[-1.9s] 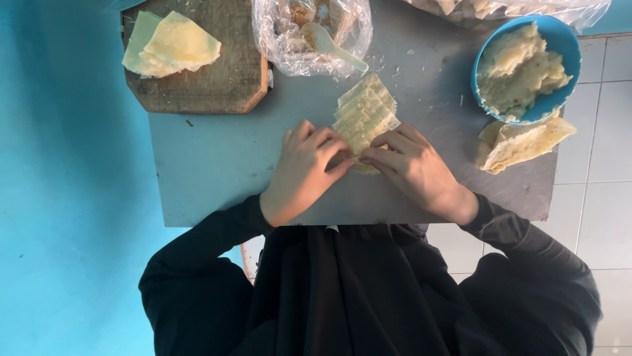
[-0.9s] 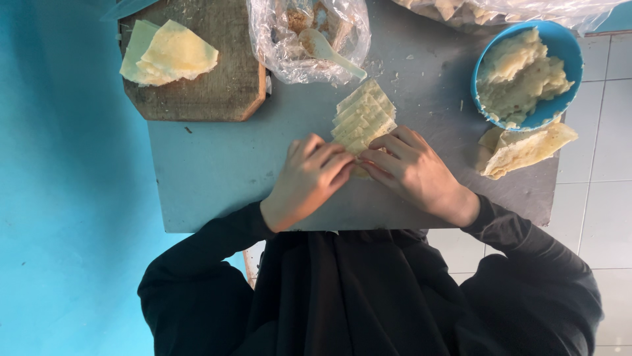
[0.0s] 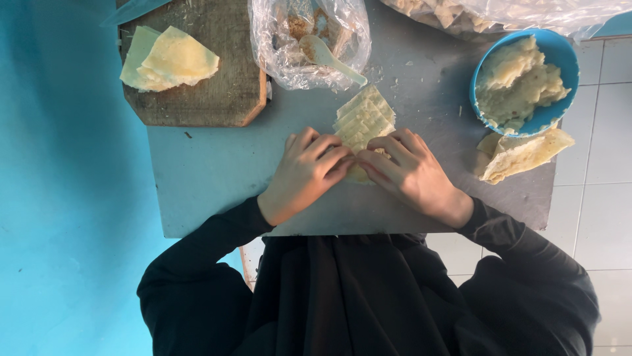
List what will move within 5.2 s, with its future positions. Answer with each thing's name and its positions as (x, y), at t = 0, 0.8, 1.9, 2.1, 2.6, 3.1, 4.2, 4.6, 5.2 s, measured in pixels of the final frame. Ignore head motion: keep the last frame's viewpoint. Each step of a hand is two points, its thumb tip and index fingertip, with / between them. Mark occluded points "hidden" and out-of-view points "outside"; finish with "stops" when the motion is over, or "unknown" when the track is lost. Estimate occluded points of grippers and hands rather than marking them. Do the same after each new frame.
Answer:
pale plastic spoon: (330, 59) (330, 59) (330, 59) (330, 59) (335, 36) (341, 35) (387, 143) (381, 149) (375, 155)
thin yellow spring roll wrapper: (354, 157) (383, 142) hidden hidden hidden hidden hidden hidden hidden
thin yellow spring roll wrapper: hidden (366, 167) (366, 167) (366, 167) (372, 157) (373, 154) (370, 156) (373, 155) (369, 160)
left hand: (348, 167)/(348, 152) (339, 178)/(339, 151) (326, 182)/(344, 169) (328, 179)/(350, 167) (338, 169)/(355, 162) (339, 161)/(358, 155) (346, 151)/(342, 146) (346, 148)/(339, 144) (344, 152)/(339, 147)
right hand: (366, 169)/(360, 152) (384, 152)/(382, 137) outside (452, 104)/(459, 83) (360, 68)/(353, 44) (360, 43)/(352, 28) (426, 149)/(420, 137) (416, 175)/(409, 155) (413, 186)/(400, 169)

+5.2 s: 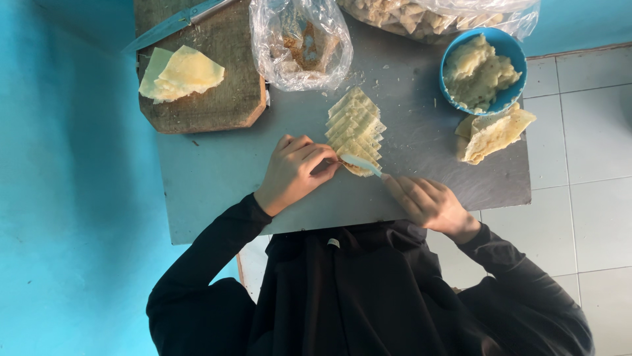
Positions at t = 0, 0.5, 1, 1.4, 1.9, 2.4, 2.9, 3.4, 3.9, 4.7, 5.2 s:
pale plastic spoon: (364, 164) (374, 162) (348, 58) (320, 70) stops
thin yellow spring roll wrapper: (359, 162) (359, 162) (356, 162) (359, 163) (360, 167) (360, 168) (354, 170) (353, 170) (352, 172) (353, 173) (351, 167)
left hand: (336, 164)/(331, 159) (335, 166)/(331, 163) (336, 168)/(335, 155) (339, 170)/(342, 151) (337, 176)/(347, 164) (335, 183)/(347, 168) (334, 185)/(345, 168) (334, 187)/(343, 171) (333, 189)/(345, 171) (333, 189)/(343, 173) (339, 182)/(339, 171)
right hand: (403, 192)/(389, 175) (409, 167)/(401, 158) (385, 77)/(376, 57) (374, 143)/(374, 112) (394, 185)/(380, 173) (401, 189)/(381, 170) (382, 184)/(361, 164) (371, 185)/(365, 171) (370, 187)/(359, 171) (383, 196)/(362, 188) (374, 190)/(362, 172)

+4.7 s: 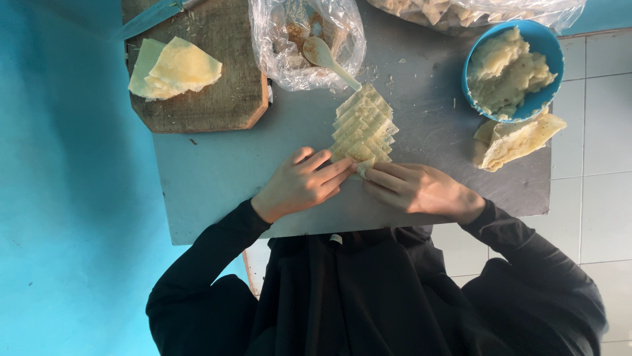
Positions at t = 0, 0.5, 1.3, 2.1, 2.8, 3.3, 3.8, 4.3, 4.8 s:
thin yellow spring roll wrapper: (360, 169) (357, 163) (355, 164) (351, 158) (351, 159) (352, 152) (352, 152) (354, 153) (353, 147)
left hand: (338, 180)/(350, 164) (345, 174)/(345, 163) (339, 172)/(339, 163) (343, 161)/(332, 153) (339, 165)/(335, 157) (340, 154)/(331, 148) (342, 153)/(342, 144) (333, 163)/(343, 147) (331, 157)/(343, 141)
right hand: (391, 189)/(369, 181) (381, 184)/(370, 165) (375, 184)/(363, 165) (367, 158)/(367, 149) (367, 171)/(367, 157) (366, 154)/(373, 151) (362, 155)/(375, 149) (379, 166)/(361, 146) (371, 158)/(361, 143)

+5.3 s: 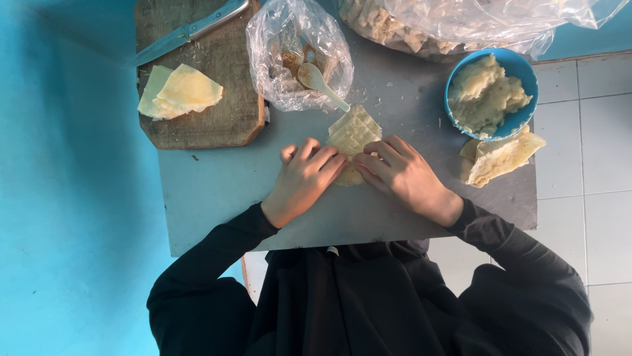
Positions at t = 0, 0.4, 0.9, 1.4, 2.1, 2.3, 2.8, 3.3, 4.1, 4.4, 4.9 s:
thin yellow spring roll wrapper: (350, 161) (350, 157) (356, 152) (370, 138) (369, 151) (372, 144) (377, 154) (377, 153) (375, 152) (380, 155) hidden
left hand: (339, 167)/(341, 158) (343, 167)/(340, 153) (338, 186)/(331, 168) (340, 184)/(332, 167) (368, 159)/(366, 143) (373, 155)/(371, 146) (382, 164)/(380, 145) (381, 164)/(382, 143) (379, 164)/(379, 143) (381, 168)/(380, 150) (354, 176)/(353, 154)
right hand: (362, 170)/(358, 157) (370, 165)/(360, 148) (371, 160)/(367, 145) (384, 142)/(378, 134) (389, 162)/(386, 147) (395, 171)/(397, 155) (390, 178)/(399, 155) (398, 179)/(400, 150) (400, 183)/(401, 155) (386, 175)/(398, 155) (527, 52)/(555, 20)

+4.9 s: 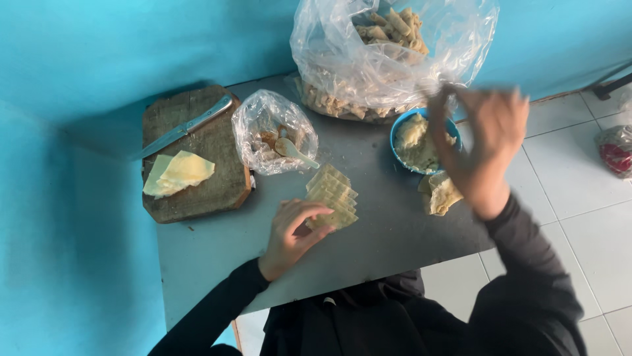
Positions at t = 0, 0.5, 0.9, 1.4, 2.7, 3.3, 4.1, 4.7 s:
pale plastic spoon: (294, 153) (294, 153) (294, 153) (293, 126) (301, 146) (334, 178) (342, 218) (342, 222)
left hand: (335, 231)/(330, 211) (310, 240)/(311, 222) (310, 230)/(320, 219) (314, 227)/(323, 218) (316, 231)/(324, 222) (319, 230)/(321, 221) (320, 222)/(313, 218) (318, 226)/(314, 219)

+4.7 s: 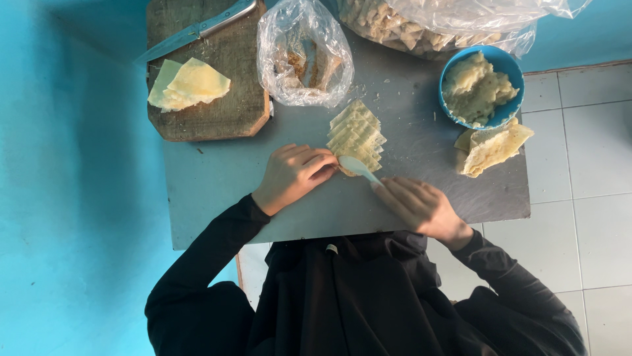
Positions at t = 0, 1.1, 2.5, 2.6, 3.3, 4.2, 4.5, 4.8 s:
pale plastic spoon: (360, 168) (371, 115) (318, 87) stops
left hand: (334, 169)/(331, 161) (335, 172)/(339, 161) (333, 177)/(342, 166) (333, 178)/(343, 167) (338, 184)/(342, 172) (330, 186)/(343, 171) (342, 189)/(340, 169) (344, 176)/(340, 168)
right hand: (391, 198)/(379, 182) (410, 130)/(400, 117) (387, 178)/(372, 164) (381, 180)/(368, 163) (372, 191)/(358, 169) (380, 194)/(361, 181) (376, 191)/(362, 174) (363, 176)/(361, 165)

